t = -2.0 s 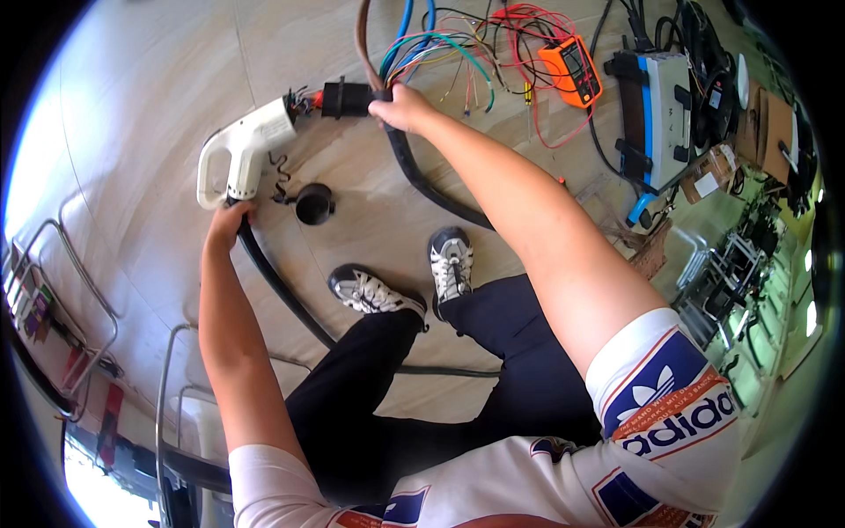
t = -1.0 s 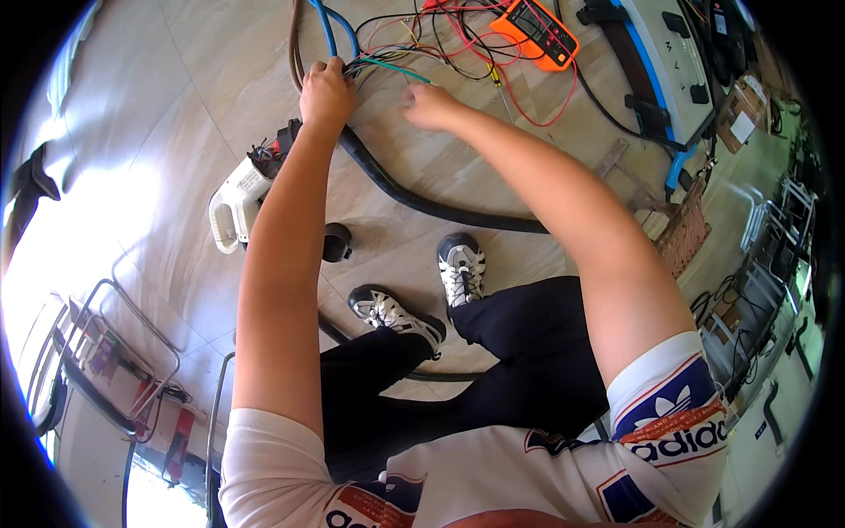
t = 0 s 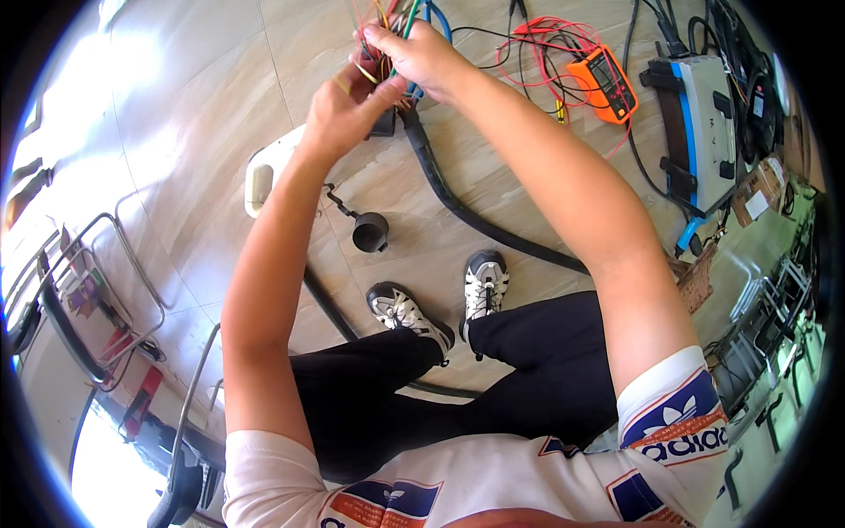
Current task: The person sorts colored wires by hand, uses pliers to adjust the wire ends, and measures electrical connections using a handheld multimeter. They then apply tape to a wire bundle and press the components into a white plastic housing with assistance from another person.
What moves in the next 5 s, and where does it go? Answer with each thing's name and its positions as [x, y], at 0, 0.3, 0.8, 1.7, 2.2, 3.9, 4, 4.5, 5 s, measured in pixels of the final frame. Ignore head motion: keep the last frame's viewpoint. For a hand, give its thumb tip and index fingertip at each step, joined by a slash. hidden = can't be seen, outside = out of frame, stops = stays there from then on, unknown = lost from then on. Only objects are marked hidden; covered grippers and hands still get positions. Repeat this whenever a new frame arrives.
bundle of thin colored wires: [387, 37] [330, 49] [316, 80] [351, 78] [347, 82] [347, 64] stops
left hand: [401, 81]/[389, 70] [332, 67]/[305, 51] [310, 67]/[325, 62] [327, 54]/[324, 64] [332, 60]/[327, 71] [300, 44]/[307, 37] [300, 44]/[310, 36] [301, 43]/[304, 38] [307, 37]/[311, 29]
right hand: [365, 32]/[357, 41] [323, 61]/[319, 81] [326, 109]/[331, 119] [338, 30]/[336, 26] [330, 40]/[329, 37] [325, 10]/[332, 20] [321, 15]/[328, 25] [318, 23]/[320, 23] [322, 23]/[328, 20]

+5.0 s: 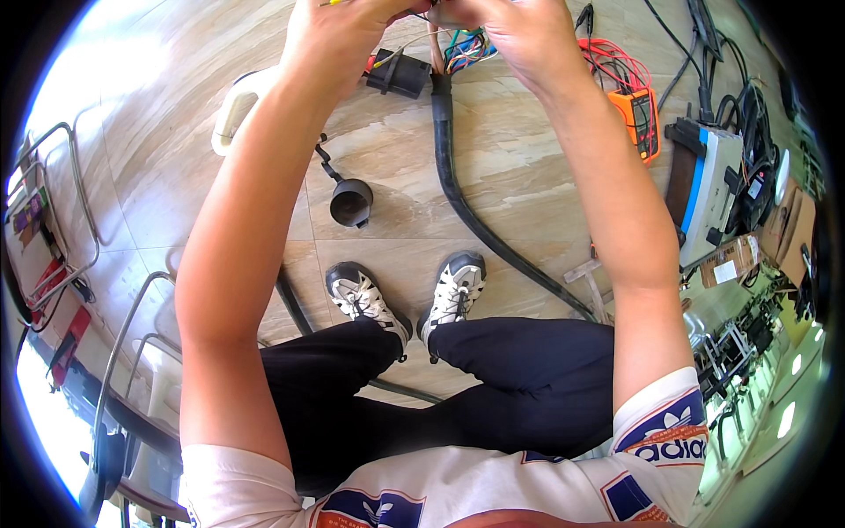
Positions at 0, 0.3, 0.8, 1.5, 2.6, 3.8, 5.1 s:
bundle of thin colored wires: [442, 20] [445, 18] [447, 14] [448, 11] [434, 5] [460, 6] [455, 3]

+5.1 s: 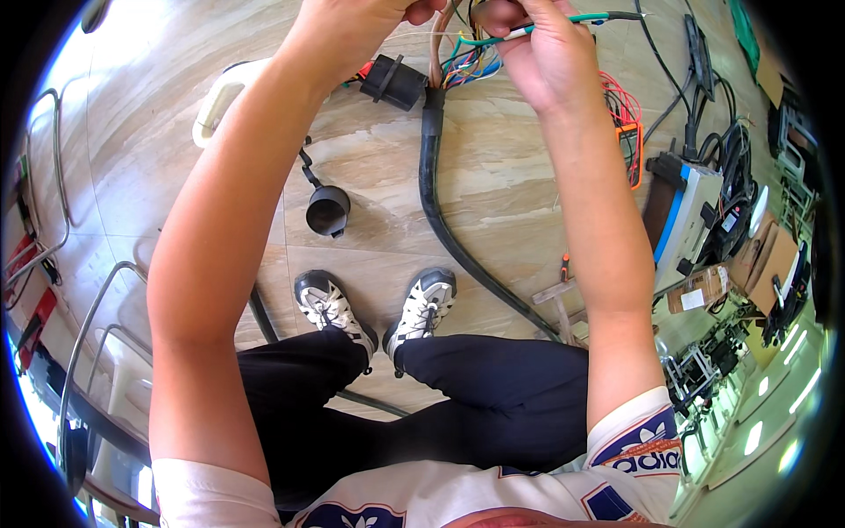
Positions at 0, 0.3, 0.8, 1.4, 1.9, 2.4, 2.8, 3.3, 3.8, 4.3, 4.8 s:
bundle of thin colored wires: [465, 24] [464, 22] [484, 18] [485, 24] [471, 18] [459, 27] [484, 35] [517, 63] [540, 86] [545, 97] [547, 106]
left hand: outside outside outside outside outside outside outside [514, 26]/[516, 37] [541, 87]/[533, 86] [551, 98]/[535, 106] [548, 108]/[529, 123]
right hand: outside outside outside outside outside outside [579, 38]/[562, 34] [521, 293]/[486, 288] [560, 84]/[544, 80] [579, 96]/[558, 88] [583, 107]/[561, 96]

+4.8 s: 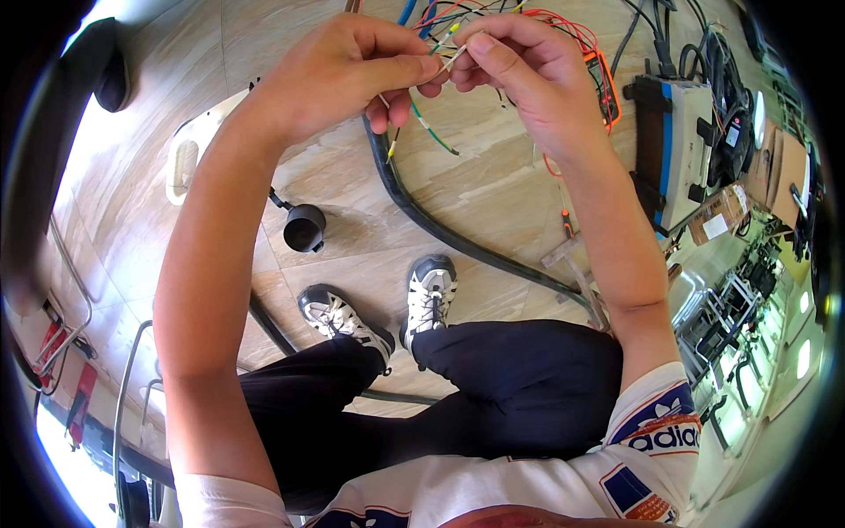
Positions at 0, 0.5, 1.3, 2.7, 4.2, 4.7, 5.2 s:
bundle of thin colored wires: [441, 58] [416, 55] [421, 25] [450, 56] [402, 48] [380, 70] [347, 18]
orange handheld multimeter: [603, 91] [603, 91] [603, 91] [603, 91] [574, 68] [586, 78] [598, 88]
black alligator clip test lead: hidden hidden hidden [664, 120] [421, 97] [408, 121] [351, 28]
left hand: [439, 60]/[433, 83] [375, 63]/[378, 80] outside/[346, 11] [455, 83]/[452, 86] [352, 80]/[355, 78] [336, 119]/[339, 114] [287, 36]/[307, 41]
right hand: [480, 43]/[456, 41] [494, 168]/[487, 161] [555, 102]/[555, 96] [691, 165]/[679, 111] [580, 68]/[572, 62] [600, 14]/[600, 10] [547, 85]/[546, 77]

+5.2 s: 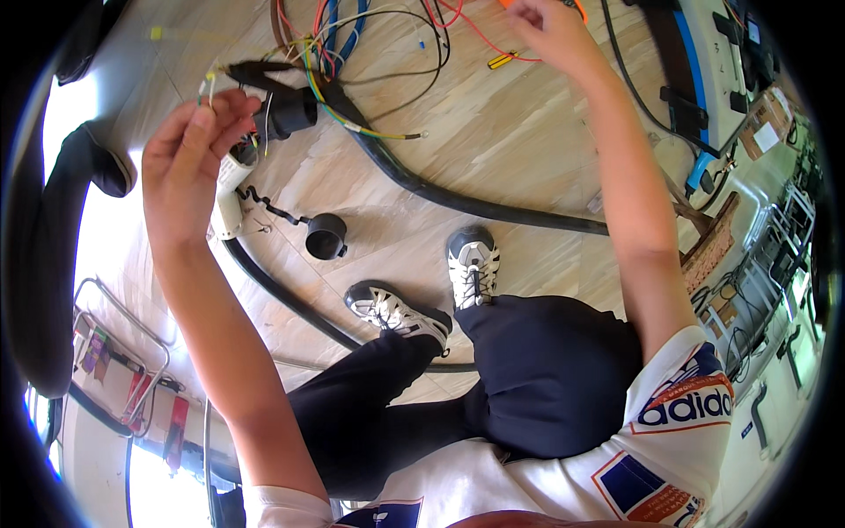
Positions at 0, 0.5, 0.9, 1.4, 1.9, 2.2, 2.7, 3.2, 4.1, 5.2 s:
bundle of thin colored wires: [251, 66] [297, 63] [306, 80] [293, 47] [335, 44] [326, 42] [332, 45] [338, 48] [335, 59] [326, 65]
orange handheld multimeter: [554, 7] [194, 68] stops
black alligator clip test lead: [253, 75] [306, 91] [334, 113] [324, 64] [369, 87] [354, 69] [359, 76] [366, 79] [388, 93] hidden
red alligator clip test lead: hidden outside outside hidden [462, 34] [445, 44] [426, 65] [422, 60] [448, 77] [404, 95]
left hand: [208, 111]/[230, 102] [253, 120]/[265, 112] [277, 141]/[288, 133] [258, 83]/[295, 71] [310, 80]/[317, 62] [315, 69]/[311, 57] [322, 75]/[322, 55] [326, 79]/[328, 55] [358, 110]/[365, 82] [390, 118]/[391, 84]
right hand: [511, 23]/[508, 14] [521, 20]/[508, 15] outside unknown

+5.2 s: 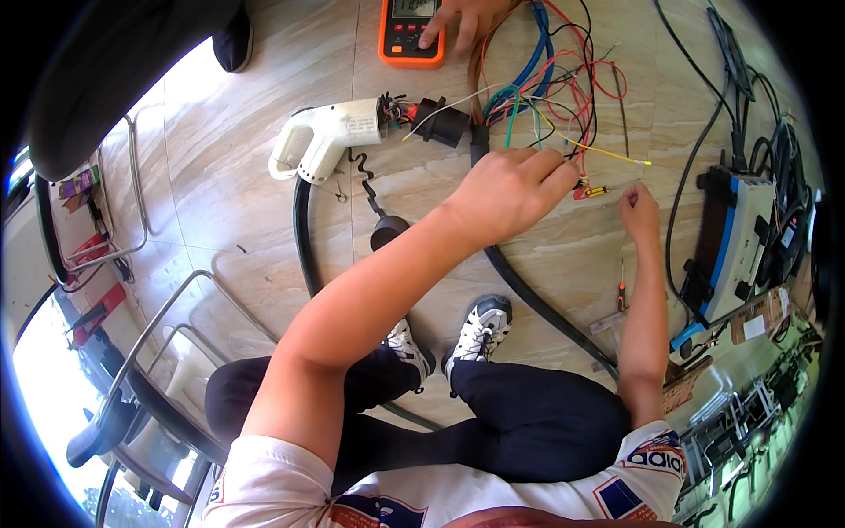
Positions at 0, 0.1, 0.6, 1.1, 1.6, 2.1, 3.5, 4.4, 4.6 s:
bundle of thin colored wires: [535, 125] [534, 124] [534, 126] [536, 128] [538, 127] [539, 127] [549, 131] [548, 138] [549, 141]
right hand: [624, 199]/[626, 197] [623, 197]/[625, 196] [616, 213]/[620, 215] [601, 232]/[618, 229] [601, 232]/[617, 230] [600, 231]/[617, 230] [597, 173]/[556, 168] [584, 178]/[556, 164] [589, 179]/[559, 169]

